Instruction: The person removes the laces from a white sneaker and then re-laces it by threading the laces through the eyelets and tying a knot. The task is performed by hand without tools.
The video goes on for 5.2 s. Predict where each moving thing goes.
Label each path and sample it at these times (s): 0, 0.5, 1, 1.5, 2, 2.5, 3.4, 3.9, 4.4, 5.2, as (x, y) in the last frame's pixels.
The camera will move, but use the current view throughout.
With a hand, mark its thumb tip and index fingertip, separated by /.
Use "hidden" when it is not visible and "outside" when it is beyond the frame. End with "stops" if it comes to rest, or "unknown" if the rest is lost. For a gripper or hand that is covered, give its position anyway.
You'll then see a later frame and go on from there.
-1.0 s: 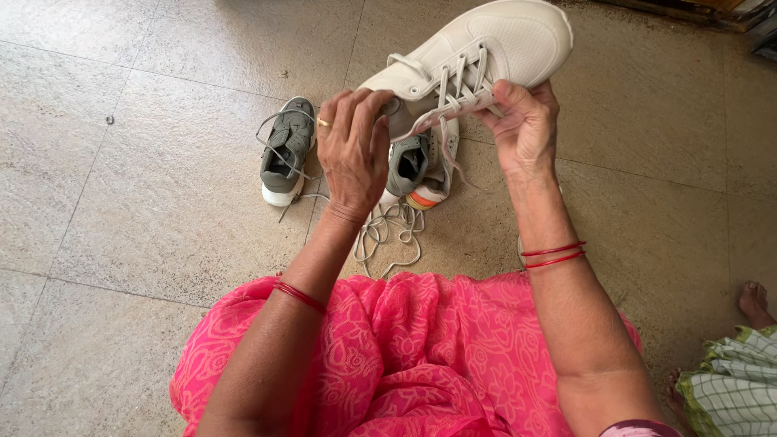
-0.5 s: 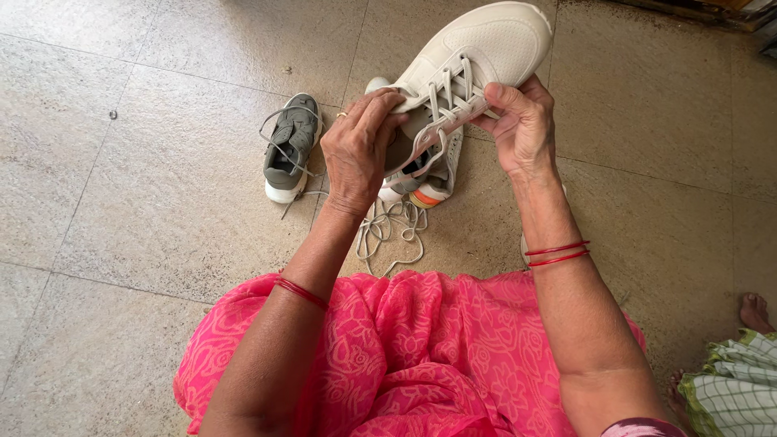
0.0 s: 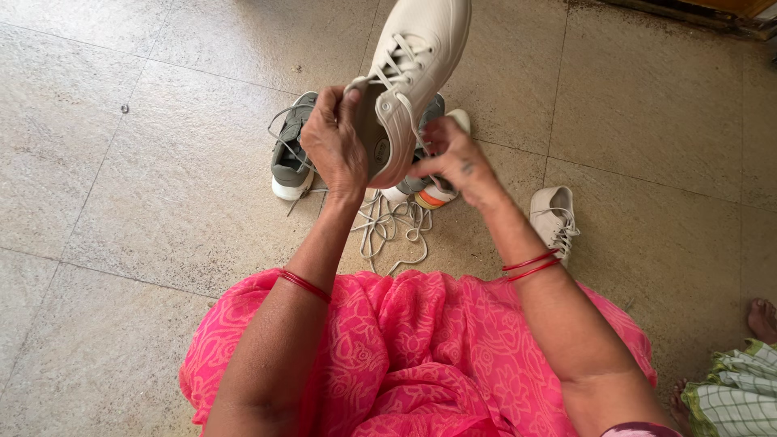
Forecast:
white sneaker: (403, 75) (370, 69) (414, 124) (430, 139) (431, 142) (446, 171) (431, 171) (434, 164) (432, 162) (436, 154)
white shoelace: (401, 75) (410, 81) (450, 124) (442, 131) (436, 130) (450, 154) (437, 152) (442, 145) (422, 131) (428, 127)
left hand: (355, 89)/(356, 100) (327, 85)/(330, 94) (380, 115)/(376, 121) (406, 127)/(395, 133) (406, 129)/(400, 130) (426, 152)/(428, 143) (417, 145)/(419, 132) (415, 128)/(410, 132) (411, 127)/(403, 126) (418, 128)/(413, 107)
right hand: (415, 173)/(423, 136) (497, 98)/(498, 71) (491, 86)/(487, 93) (473, 98)/(468, 100) (441, 125)/(437, 105) (450, 121)/(443, 116) (426, 128)/(421, 121) (442, 122)/(442, 119) (425, 129)/(425, 125) (422, 130)/(440, 125)

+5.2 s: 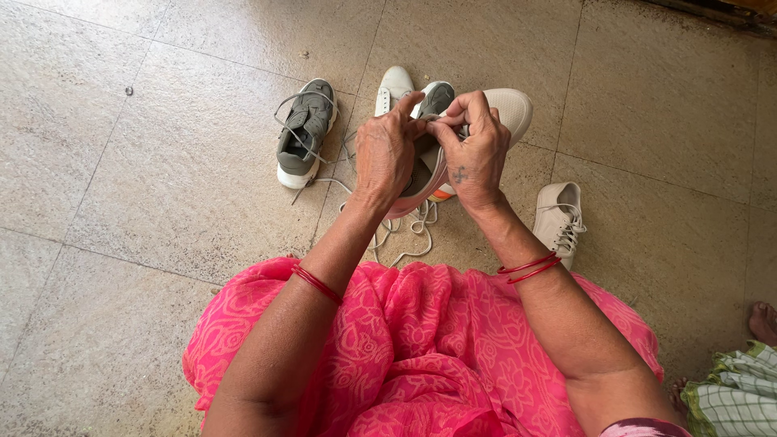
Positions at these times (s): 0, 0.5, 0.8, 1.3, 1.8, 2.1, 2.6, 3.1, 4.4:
white sneaker: (442, 148) (439, 151) (437, 151) (455, 117) (468, 110) (476, 111) (483, 108) (478, 112) (491, 102)
white shoelace: (435, 120) (435, 125) (434, 127) (462, 125) (464, 122) (454, 128) (471, 125) (453, 126) (468, 121)
left hand: (425, 121)/(420, 99) (422, 125)/(431, 116) (412, 128)/(428, 111) (411, 108)/(419, 93) (425, 115)/(423, 109) (306, 56)/(310, 59) (436, 135)/(433, 126) (359, 73)/(361, 71) (450, 144)/(443, 144)
right hand: (428, 123)/(447, 117) (428, 129)/(446, 102) (418, 133)/(442, 91) (498, 94)/(533, 85) (499, 92)/(526, 61) (508, 92)/(530, 56) (518, 88)/(540, 57) (512, 90)/(532, 54) (508, 78)/(555, 52)

